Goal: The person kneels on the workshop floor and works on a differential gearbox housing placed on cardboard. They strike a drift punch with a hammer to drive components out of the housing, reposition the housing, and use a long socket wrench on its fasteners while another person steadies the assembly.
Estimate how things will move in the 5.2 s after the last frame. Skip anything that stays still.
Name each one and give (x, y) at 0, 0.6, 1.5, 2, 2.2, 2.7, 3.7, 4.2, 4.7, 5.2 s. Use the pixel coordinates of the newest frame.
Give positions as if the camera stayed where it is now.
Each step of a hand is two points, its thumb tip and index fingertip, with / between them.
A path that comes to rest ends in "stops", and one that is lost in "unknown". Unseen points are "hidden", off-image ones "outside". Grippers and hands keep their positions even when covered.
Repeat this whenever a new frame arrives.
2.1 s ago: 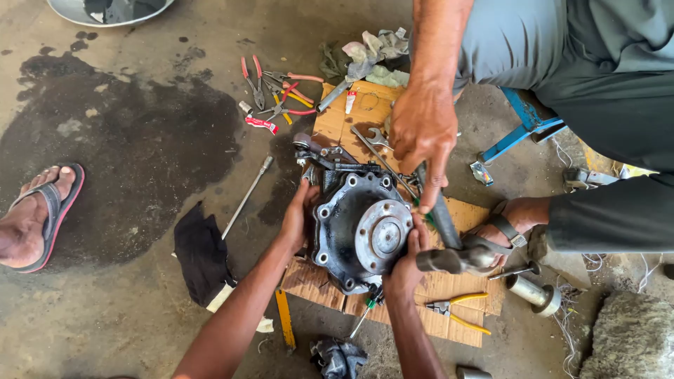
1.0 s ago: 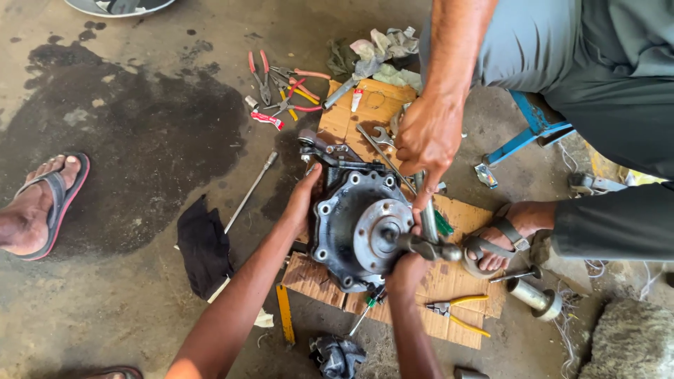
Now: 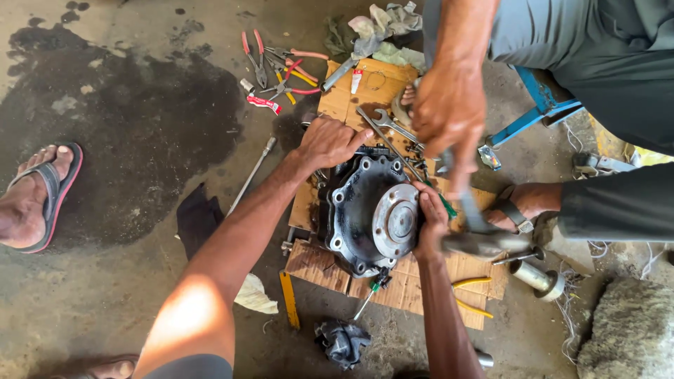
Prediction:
differential gearbox housing: (371, 211) (368, 214) (362, 216) (355, 213) (351, 217) (353, 214) (356, 212) (363, 211) stops
left hand: (369, 134)/(343, 147) (366, 137)/(342, 146) (358, 131)/(347, 145) (356, 132)/(346, 141) (351, 126)/(346, 148) (354, 126)/(347, 146) (314, 174)/(327, 176) (316, 180)/(327, 179) (321, 181)/(326, 184) (323, 183)/(330, 184)
right hand: (428, 196)/(420, 184) (431, 208)/(427, 191) (422, 220)/(420, 205) (412, 205)/(405, 192) (409, 214)/(405, 201) (416, 202)/(419, 186) (423, 202)/(408, 195) (427, 196)/(407, 189) (436, 200)/(413, 189) (453, 211)/(435, 198)

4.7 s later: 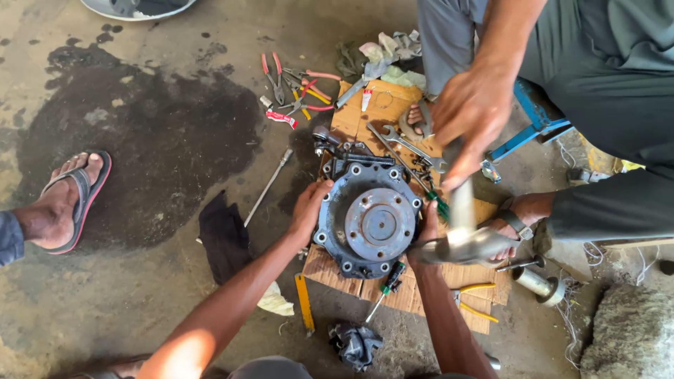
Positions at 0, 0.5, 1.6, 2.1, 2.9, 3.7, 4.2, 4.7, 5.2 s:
right hand: (435, 203)/(413, 194) (452, 215)/(434, 203) (430, 212)/(417, 200) (429, 210)/(418, 199) (436, 217)/(421, 203) (438, 215)/(423, 204) (433, 214)/(420, 205) (434, 207)/(417, 200) (433, 201)/(412, 195)

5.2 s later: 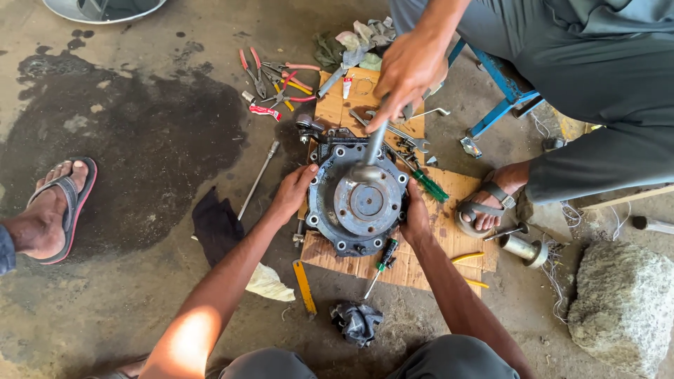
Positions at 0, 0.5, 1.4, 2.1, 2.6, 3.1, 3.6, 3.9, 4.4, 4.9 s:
differential gearbox housing: (356, 195) (356, 196) (353, 193) (356, 191) (350, 212) (349, 207) (355, 201) (354, 193) (345, 186) (356, 193)
left hand: (313, 167)/(319, 172) (317, 167)/(322, 172) (314, 142)/(317, 155) (317, 140)/(321, 155) (311, 153)/(314, 146) (307, 144)/(312, 150) (367, 176)/(359, 174) (359, 171)/(361, 165) (326, 168)/(331, 156) (337, 197)/(333, 179)
right hand: (413, 180)/(392, 176) (413, 180)/(392, 180) (409, 167)/(399, 169) (413, 167)/(405, 169) (404, 186)/(391, 187) (402, 187)/(390, 188) (404, 179)/(406, 180) (383, 182)/(376, 172) (362, 178)/(349, 175) (364, 182)/(351, 182)

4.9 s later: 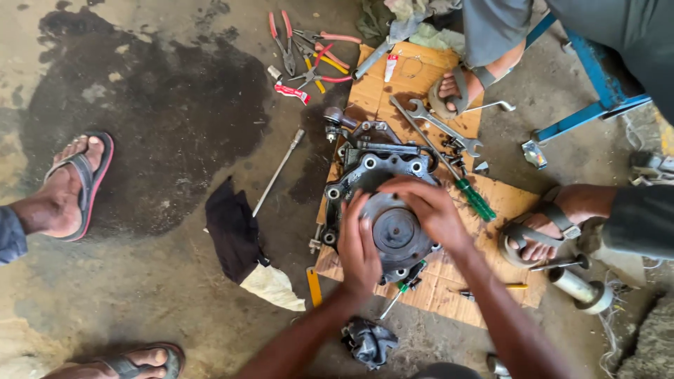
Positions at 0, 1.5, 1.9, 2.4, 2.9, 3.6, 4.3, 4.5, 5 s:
differential gearbox housing: (381, 213) (405, 207) (396, 207) (385, 196) (383, 193) (388, 200) (385, 204) stops
left hand: (359, 218)/(356, 195) (358, 143)/(359, 139) (349, 175)/(354, 174) (329, 161)/(351, 163) (320, 158)/(348, 163) (320, 161)/(348, 166) (320, 165)/(347, 171) (325, 164)/(349, 174) (314, 167)/(345, 173)
right hand: (394, 198)/(378, 197) (472, 206)/(477, 188) (492, 161)/(464, 151) (462, 181)/(432, 176) (453, 185)/(427, 194) (455, 193)/(425, 187) (459, 195)/(424, 190) (459, 199)/(426, 204) (457, 196)/(420, 195)

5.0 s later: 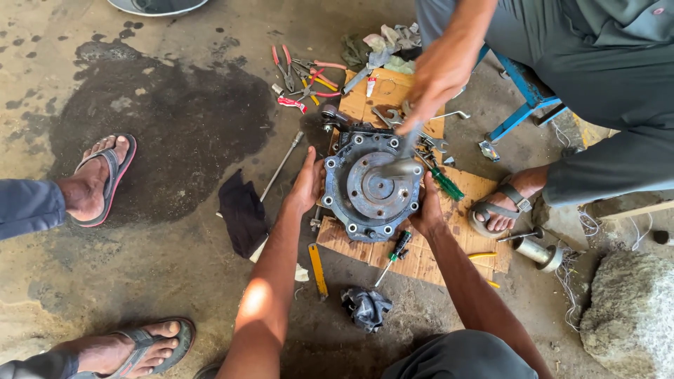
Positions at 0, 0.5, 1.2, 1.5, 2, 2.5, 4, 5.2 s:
crumpled dark grey rag: (366, 308) (366, 308) (366, 308) (366, 308) (366, 308) (366, 308) (383, 285) hidden
left hand: (312, 148)/(337, 159) (312, 148)/(338, 160) (313, 150)/(339, 162) (314, 148)/(337, 160) (314, 151)/(339, 162) (315, 151)/(340, 165) (354, 137)/(353, 130) (344, 109)/(349, 106)
right hand: (431, 173)/(401, 177) (430, 175)/(407, 175) (430, 176)/(402, 178) (429, 176)/(403, 178) (432, 179)/(407, 186) (432, 181)/(405, 184) (387, 282)/(386, 268) (394, 251)/(398, 242)

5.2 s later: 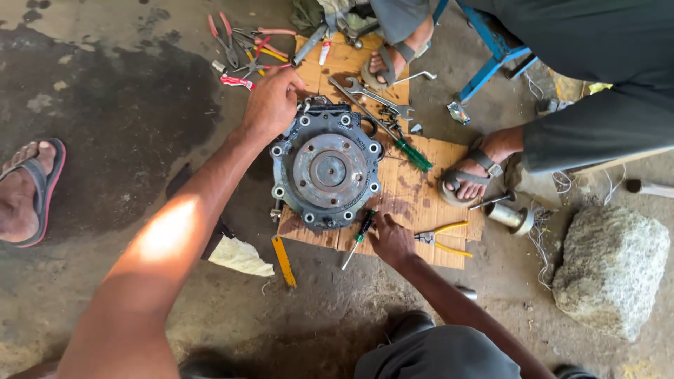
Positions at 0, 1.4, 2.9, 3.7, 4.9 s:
left hand: (293, 88)/(298, 83) (303, 112)/(310, 110) (332, 226)/(345, 211) (333, 224)/(346, 211) (301, 245)/(297, 240)
right hand: (372, 232)/(376, 222) (357, 123)/(349, 116) (338, 121)/(368, 121) (325, 130)/(340, 126) (354, 227)/(348, 217)

